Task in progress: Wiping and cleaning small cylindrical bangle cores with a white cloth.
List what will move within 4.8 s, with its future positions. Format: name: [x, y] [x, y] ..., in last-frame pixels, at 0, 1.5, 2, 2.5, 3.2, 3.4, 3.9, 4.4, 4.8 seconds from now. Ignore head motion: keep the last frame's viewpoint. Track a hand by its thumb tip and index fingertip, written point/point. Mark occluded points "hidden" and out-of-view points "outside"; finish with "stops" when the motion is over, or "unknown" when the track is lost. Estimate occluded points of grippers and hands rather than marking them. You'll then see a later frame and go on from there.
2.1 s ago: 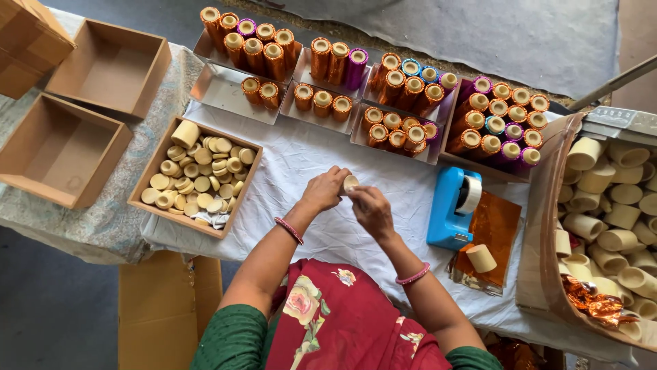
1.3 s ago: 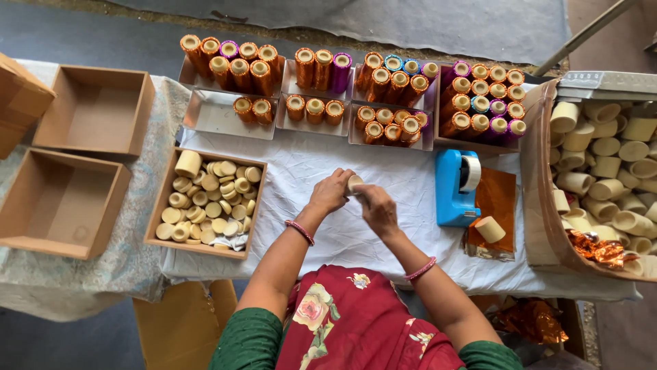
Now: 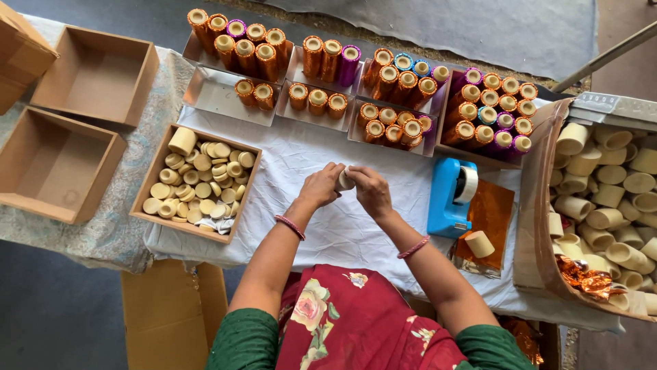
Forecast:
small white cloth: [349, 177] [343, 182] [345, 185] [350, 184] [344, 186] [342, 188] [340, 185] [341, 186] [345, 184]
right hand: [355, 178]/[348, 171] [346, 190]/[342, 183] [350, 188]/[346, 180] [356, 189]/[353, 181] [348, 193]/[345, 184] [347, 191]/[343, 183] [345, 192]/[339, 183] [346, 189]/[342, 180] [350, 183]/[347, 174]

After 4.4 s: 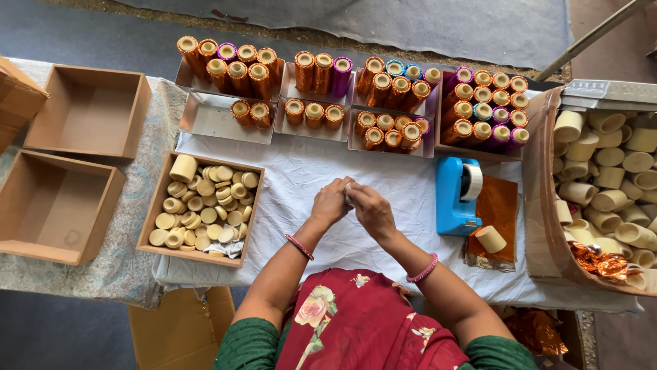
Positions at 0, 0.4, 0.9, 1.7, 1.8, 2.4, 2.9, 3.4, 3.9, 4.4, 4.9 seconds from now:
right hand: [353, 197]/[349, 189] [357, 192]/[353, 183] [354, 202]/[348, 194] [356, 203]/[351, 196] [361, 195]/[358, 188] [363, 187]/[360, 180] [360, 191]/[356, 182] [354, 198]/[348, 190] [357, 203]/[352, 197] [354, 197]/[348, 190] [356, 187]/[352, 180]

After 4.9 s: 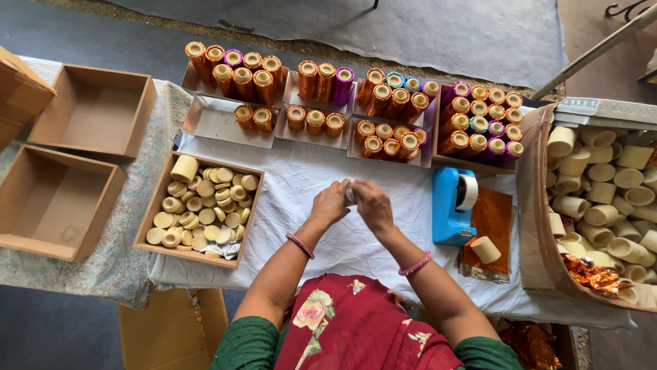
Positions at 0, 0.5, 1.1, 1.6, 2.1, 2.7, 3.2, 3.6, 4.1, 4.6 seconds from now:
cream cylindrical core: [349, 192] [349, 192] [349, 191] [350, 189] [350, 192] [352, 192] [351, 194] [349, 196] [353, 194] [333, 190]
left hand: [349, 210]/[348, 185] [350, 207]/[348, 187] [350, 206]/[351, 183] [351, 203]/[349, 183] [349, 208]/[351, 187] [352, 208]/[351, 188] [348, 210]/[352, 189] [347, 211]/[352, 188] [352, 204]/[354, 189] [334, 181]/[337, 187]
right hand: [355, 191]/[352, 184] [360, 198]/[356, 189] [356, 193]/[351, 184] [353, 206]/[347, 200] [359, 193]/[355, 187] [353, 205]/[348, 199] [361, 196]/[357, 189] [357, 197]/[352, 189] [353, 205]/[348, 198] [355, 212]/[345, 205]

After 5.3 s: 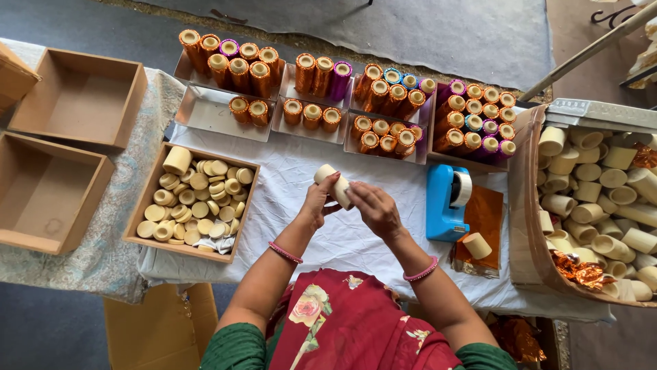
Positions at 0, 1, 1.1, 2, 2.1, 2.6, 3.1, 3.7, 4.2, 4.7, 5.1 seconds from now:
left hand: [336, 174]/[338, 179] [339, 171]/[326, 168] [341, 171]/[326, 170] [341, 174]/[325, 166] [342, 173]/[326, 167] [340, 172]/[328, 168] [341, 172]/[326, 164] [342, 174]/[325, 169] [343, 175]/[328, 165] [347, 182]/[327, 167] [342, 179]/[327, 165]
right hand: [356, 196]/[347, 190] [356, 195]/[350, 189] [355, 196]/[350, 188] [358, 195]/[353, 185] [358, 195]/[352, 186] [354, 196]/[357, 180] [358, 196]/[356, 180] [356, 196]/[354, 182] [356, 198]/[349, 191] [360, 197]/[355, 195] [354, 203]/[349, 198]

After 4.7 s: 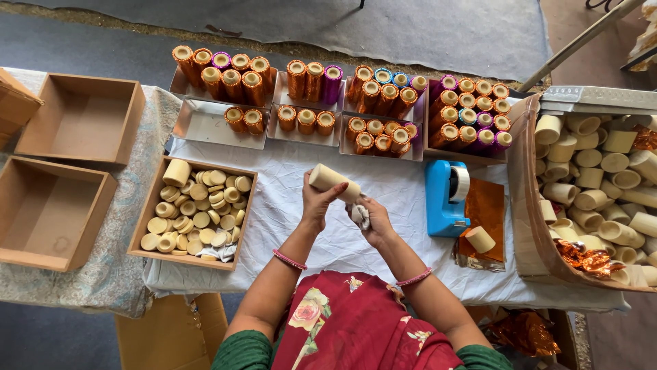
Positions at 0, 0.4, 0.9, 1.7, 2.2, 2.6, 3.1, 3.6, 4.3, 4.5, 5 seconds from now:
small white cloth: [359, 215] [354, 204] [338, 193] [335, 198] [336, 205] [342, 200] [338, 208] [335, 198] [336, 201] [342, 195] [342, 200]
left hand: [343, 185]/[324, 170] [339, 182]/[324, 169] [336, 197]/[338, 181] [342, 197]/[346, 188] stops
right hand: [359, 198]/[355, 197] [354, 205]/[349, 200] [346, 196]/[339, 190] [344, 203]/[336, 200] [340, 211]/[339, 202] [351, 196]/[348, 185] [335, 215]/[329, 207] [344, 200]/[336, 192] [344, 203]/[336, 196] [348, 198]/[344, 187] [347, 204]/[342, 194]

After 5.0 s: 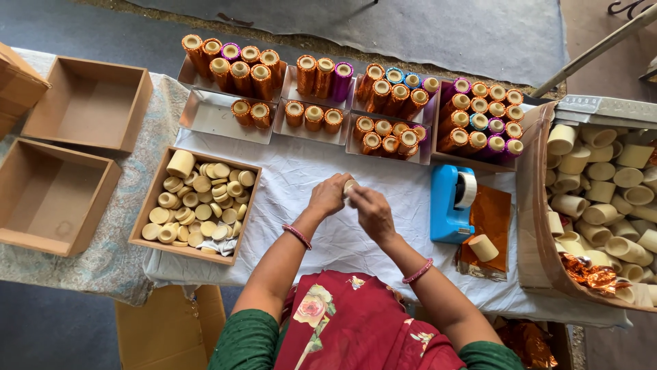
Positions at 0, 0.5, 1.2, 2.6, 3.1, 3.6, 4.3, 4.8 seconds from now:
cream cylindrical core: [349, 187] [349, 188] [344, 191] [342, 193] [344, 195] [348, 198] [354, 203] [342, 204]
small white cloth: [349, 197] [344, 201] [343, 197] [345, 194] [350, 195] [350, 208] [370, 213] [362, 202]
left hand: [347, 198]/[351, 185] [349, 198]/[351, 185] [350, 198]/[351, 186] [344, 200]/[352, 185] [350, 209]/[344, 195] [343, 200]/[345, 196] [344, 206]/[348, 191] [353, 209]/[352, 201]
right hand: [354, 201]/[350, 192] [352, 204]/[344, 196] [352, 201]/[342, 191] [350, 194]/[352, 181] [354, 210]/[343, 200] [351, 212]/[351, 185] [375, 188]/[372, 196] [356, 204]/[354, 192]

